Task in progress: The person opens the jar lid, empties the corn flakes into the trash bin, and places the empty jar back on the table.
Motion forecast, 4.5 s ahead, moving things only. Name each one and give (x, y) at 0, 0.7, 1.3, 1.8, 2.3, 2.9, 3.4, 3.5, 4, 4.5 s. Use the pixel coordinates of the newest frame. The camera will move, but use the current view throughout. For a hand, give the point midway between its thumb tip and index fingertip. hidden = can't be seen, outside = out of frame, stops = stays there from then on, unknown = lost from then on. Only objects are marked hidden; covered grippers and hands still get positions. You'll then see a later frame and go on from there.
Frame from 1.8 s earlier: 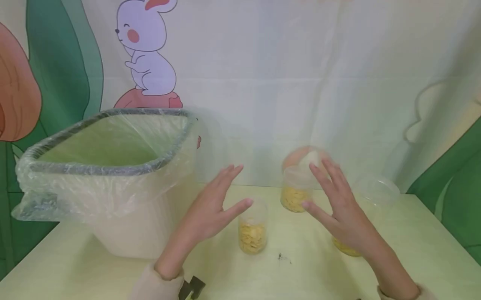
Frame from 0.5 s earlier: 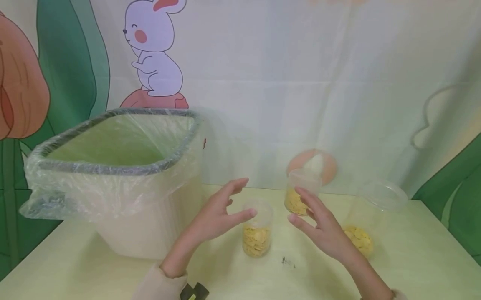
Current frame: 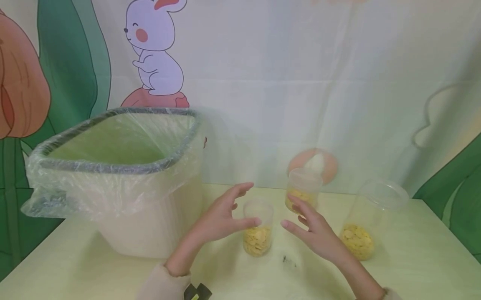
small clear jar of corn flakes: (258, 233) (258, 233) (258, 233) (257, 233) (258, 233) (263, 233) (266, 227) (268, 227) (272, 230) (273, 234)
left hand: (256, 197) (258, 203) (258, 205) (259, 206) (259, 207) (260, 205) (260, 201) (261, 201) (260, 205) (258, 208)
right hand: (282, 202) (269, 216) (263, 223) (260, 224) (259, 225) (261, 225) (265, 223) (267, 222) (270, 225) (273, 228)

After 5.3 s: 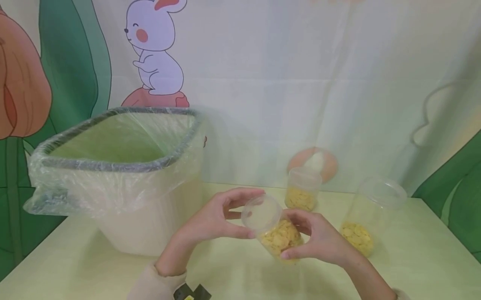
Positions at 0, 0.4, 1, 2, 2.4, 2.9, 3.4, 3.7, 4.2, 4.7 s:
small clear jar of corn flakes: (276, 232) (279, 228) (282, 223) (280, 229) (279, 230) (281, 229) stops

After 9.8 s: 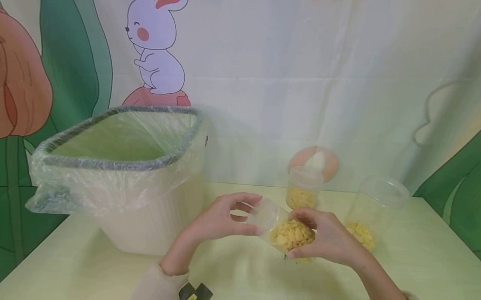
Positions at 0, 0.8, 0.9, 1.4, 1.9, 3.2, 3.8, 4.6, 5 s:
small clear jar of corn flakes: (285, 230) (285, 230) (284, 230) (283, 233) (283, 233) (285, 229) (290, 226) (295, 222) (296, 222)
small clear round jar lid: (262, 216) (262, 216) (262, 217) (260, 219) (260, 220) (255, 215) (250, 215) (245, 216) (245, 221)
left hand: (260, 208) (257, 205) (256, 206) (256, 211) (258, 213) (252, 208) (249, 208) (245, 212) (245, 216)
right hand: (284, 228) (284, 228) (284, 228) (283, 230) (282, 232) (287, 226) (291, 224) (296, 220) (297, 219)

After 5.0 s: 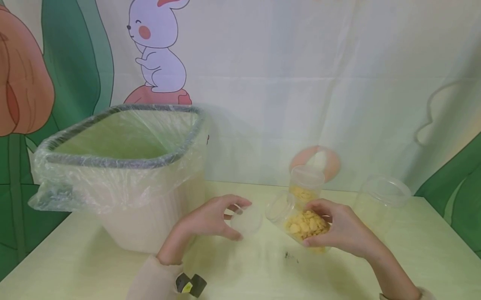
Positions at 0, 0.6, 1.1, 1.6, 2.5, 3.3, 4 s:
small clear round jar lid: (247, 220) (247, 228) (247, 232) (246, 235) (245, 241) (243, 246) (242, 248)
left hand: (247, 215) (248, 221) (248, 224) (248, 227) (246, 231) (244, 236) (243, 237)

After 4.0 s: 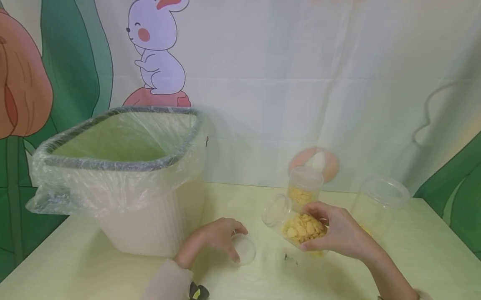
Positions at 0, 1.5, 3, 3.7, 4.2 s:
left hand: (242, 240) (242, 238) (247, 217) (248, 207) (244, 199)

